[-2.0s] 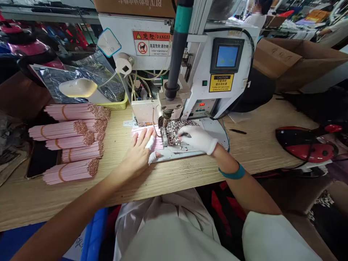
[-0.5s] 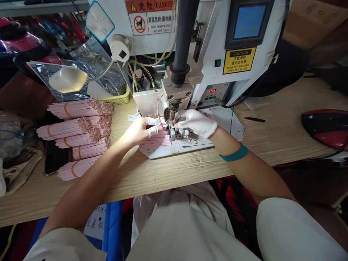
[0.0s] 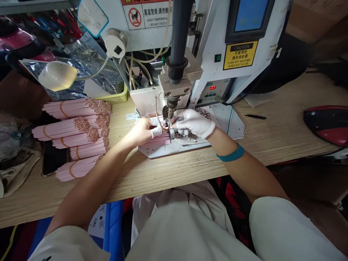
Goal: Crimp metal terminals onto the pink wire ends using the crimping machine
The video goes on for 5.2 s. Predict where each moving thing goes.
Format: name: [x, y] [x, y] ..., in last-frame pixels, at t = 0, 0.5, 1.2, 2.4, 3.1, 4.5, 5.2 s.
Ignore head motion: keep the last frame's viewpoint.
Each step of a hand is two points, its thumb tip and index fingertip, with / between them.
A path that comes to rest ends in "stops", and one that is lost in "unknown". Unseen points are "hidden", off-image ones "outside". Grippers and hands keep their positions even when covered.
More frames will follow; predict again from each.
pink wire: [156, 128] [156, 127] [157, 127] [163, 158] stops
pink wire: hidden hidden hidden hidden [156, 124] [157, 128] [160, 159]
small metal terminal: [171, 125] [171, 125] [171, 124] [176, 159] stops
left hand: [162, 132]/[161, 134] [161, 132]/[159, 134] [162, 132]/[161, 134] [163, 151]/[162, 154] [152, 130]/[157, 130] [161, 131]/[161, 133] [157, 141]/[161, 140]
right hand: [172, 126]/[172, 122] [172, 127]/[173, 122] [177, 124]/[176, 119] [180, 114]/[178, 115] [176, 121]/[176, 118] [173, 126]/[173, 122] [181, 132]/[178, 132]

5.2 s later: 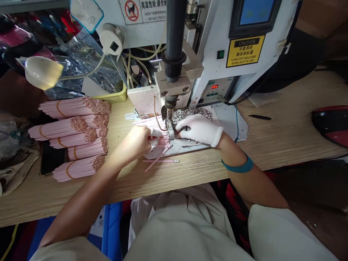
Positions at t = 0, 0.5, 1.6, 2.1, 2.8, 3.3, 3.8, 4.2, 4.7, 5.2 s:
pink wire: hidden [156, 128] [155, 129] [157, 128] [157, 144] [157, 161] stops
left hand: [155, 142]/[160, 141] [154, 137]/[158, 138] [160, 133]/[158, 136] [162, 132]/[162, 134] [164, 145]/[163, 147] [152, 143]/[156, 145] [152, 136]/[154, 141] [154, 132]/[156, 136] [164, 133]/[156, 139] [163, 134]/[162, 135]
right hand: [181, 132]/[178, 133] [178, 124]/[178, 126] [172, 126]/[173, 123] [173, 126]/[173, 123] [183, 118]/[181, 118] [180, 124]/[178, 125] [183, 123]/[179, 122] [181, 120]/[177, 121] [178, 121]/[176, 121] [172, 127]/[174, 124]

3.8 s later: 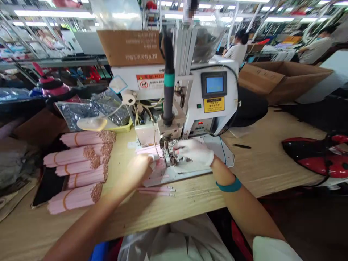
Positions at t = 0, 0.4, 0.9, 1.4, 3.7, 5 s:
pink wire: hidden [152, 155] [153, 156] [154, 157] [155, 154] [155, 172]
left hand: [151, 163]/[152, 168] [153, 159]/[154, 162] [162, 160]/[155, 165] [161, 161]/[160, 162] [162, 159]/[162, 160] [157, 173]/[157, 177]
right hand: [177, 152]/[174, 151] [176, 149]/[173, 149] [174, 149]/[172, 150] [168, 155]/[170, 152] [168, 154]/[171, 150] [178, 151]/[178, 151]

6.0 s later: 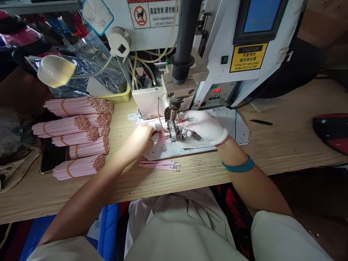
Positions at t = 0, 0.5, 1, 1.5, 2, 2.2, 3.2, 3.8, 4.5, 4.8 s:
pink wire: [158, 128] [157, 129] [158, 129] [158, 128] [158, 128] [158, 129] [158, 128] [159, 148] [160, 164] [160, 164]
left hand: [157, 136]/[159, 137] [165, 133]/[162, 136] [165, 134]/[165, 135] [165, 133]/[162, 135] [166, 133]/[167, 133] [168, 133]/[168, 133] [168, 134]/[167, 134] [163, 150]/[165, 150] [156, 137]/[157, 140] [163, 135]/[161, 138]
right hand: [180, 125]/[179, 123] [175, 128]/[175, 125] [174, 129]/[175, 125] [174, 129]/[176, 125] [174, 129]/[176, 125] [174, 129]/[176, 125] [176, 129]/[176, 124] [191, 121]/[188, 120] [180, 124]/[182, 125] [175, 129]/[175, 125]

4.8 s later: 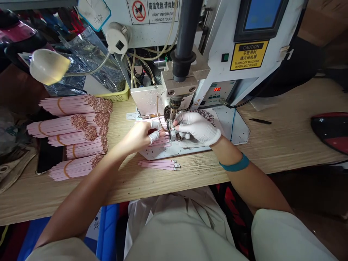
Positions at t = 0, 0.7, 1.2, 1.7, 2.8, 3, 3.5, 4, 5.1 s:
pink wire: [157, 130] [157, 128] [157, 127] [157, 127] [156, 171] stops
pink wire: hidden hidden hidden hidden [157, 132] [157, 131] [157, 129] [158, 128] [159, 162]
left hand: [162, 134]/[161, 137] [165, 132]/[162, 135] [165, 132]/[162, 135] [164, 133]/[163, 134] [164, 136]/[163, 138] [168, 135]/[165, 138] [166, 134]/[163, 136] [168, 133]/[164, 135] [159, 145]/[156, 149]
right hand: [175, 128]/[175, 124] [174, 129]/[176, 124] [174, 128]/[176, 124] [178, 124]/[178, 121] [183, 127]/[183, 124] [178, 127]/[176, 124] [173, 128]/[174, 124] [174, 128]/[179, 122] [188, 132]/[185, 131]

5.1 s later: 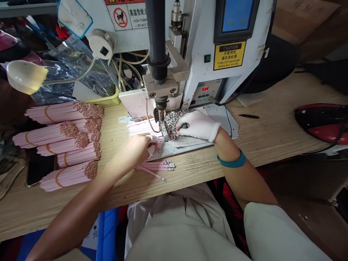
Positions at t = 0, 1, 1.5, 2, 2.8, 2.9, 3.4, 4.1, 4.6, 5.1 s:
pink wire: hidden [145, 131] [146, 130] [147, 130] [150, 147] [151, 168] stops
left hand: [152, 146]/[150, 151] [157, 134]/[154, 138] [155, 133]/[156, 135] [155, 134]/[155, 136] [155, 152]/[157, 152] [152, 148]/[152, 149] [147, 142]/[151, 144] [157, 136]/[151, 140] [156, 135]/[153, 139] [153, 135]/[153, 138]
right hand: [179, 131]/[177, 131] [165, 127]/[164, 121] [164, 126]/[165, 123] [164, 126]/[166, 121] [183, 120]/[181, 120] [183, 121]/[180, 122] [177, 122]/[177, 124] [166, 129]/[166, 124] stops

